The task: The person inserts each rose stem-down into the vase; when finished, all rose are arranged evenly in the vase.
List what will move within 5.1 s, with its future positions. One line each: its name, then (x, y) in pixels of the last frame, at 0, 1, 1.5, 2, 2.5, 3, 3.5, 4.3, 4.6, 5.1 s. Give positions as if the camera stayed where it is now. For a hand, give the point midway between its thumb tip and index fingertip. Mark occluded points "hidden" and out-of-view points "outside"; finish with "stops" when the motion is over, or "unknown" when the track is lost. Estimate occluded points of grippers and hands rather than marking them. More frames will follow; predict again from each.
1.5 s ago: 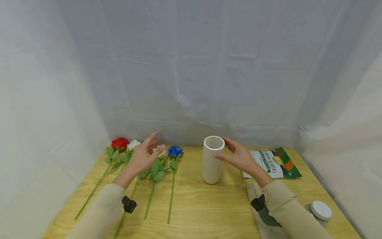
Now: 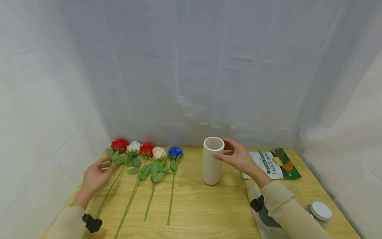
red rose: (112, 161) (112, 161) (112, 163) (110, 161) (102, 148) (104, 136) (118, 128) (137, 115) (144, 112) (153, 107)
left hand: (112, 161) (101, 170) (98, 174) (93, 171) (98, 163) (112, 152) (126, 143) (151, 128) (158, 123) (168, 118)

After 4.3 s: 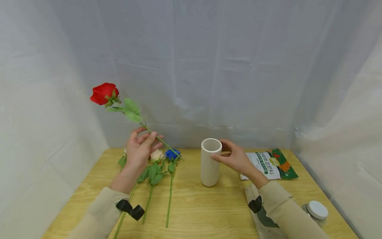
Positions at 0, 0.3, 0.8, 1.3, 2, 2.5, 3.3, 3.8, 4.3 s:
red rose: (135, 118) (143, 114) (151, 109) (163, 110) (180, 112) (188, 115) (199, 124) (197, 130) (200, 133)
left hand: (148, 130) (156, 125) (166, 120) (175, 122) (190, 128) (194, 131) (201, 138) (197, 135) (197, 139)

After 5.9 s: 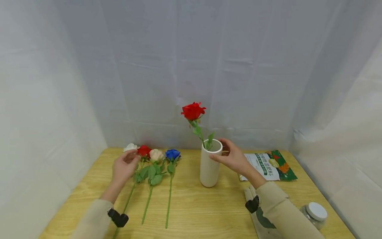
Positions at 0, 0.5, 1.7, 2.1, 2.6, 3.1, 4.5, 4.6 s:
white rose: (130, 148) (130, 148) (124, 167) (125, 167) (123, 161) (126, 152) (135, 123) (134, 121)
left hand: (136, 152) (120, 162) (114, 174) (116, 176) (114, 171) (125, 160) (141, 129) (142, 128)

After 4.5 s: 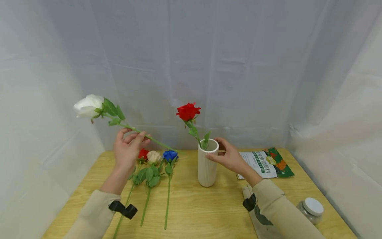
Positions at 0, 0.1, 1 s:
white rose: (121, 124) (122, 122) (135, 114)
left hand: (137, 131) (138, 130) (152, 122)

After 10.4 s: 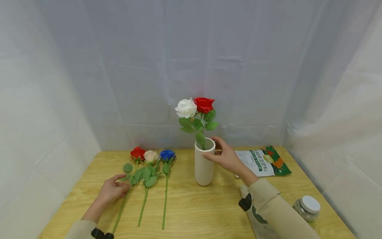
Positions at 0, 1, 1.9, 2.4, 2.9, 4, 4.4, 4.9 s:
red rose: (132, 179) (132, 173) (125, 142) (126, 134) (125, 128) (142, 114) (156, 113) (182, 116)
left hand: (126, 178) (127, 177) (129, 151) (131, 139) (132, 132) (150, 119) (166, 120) (183, 125)

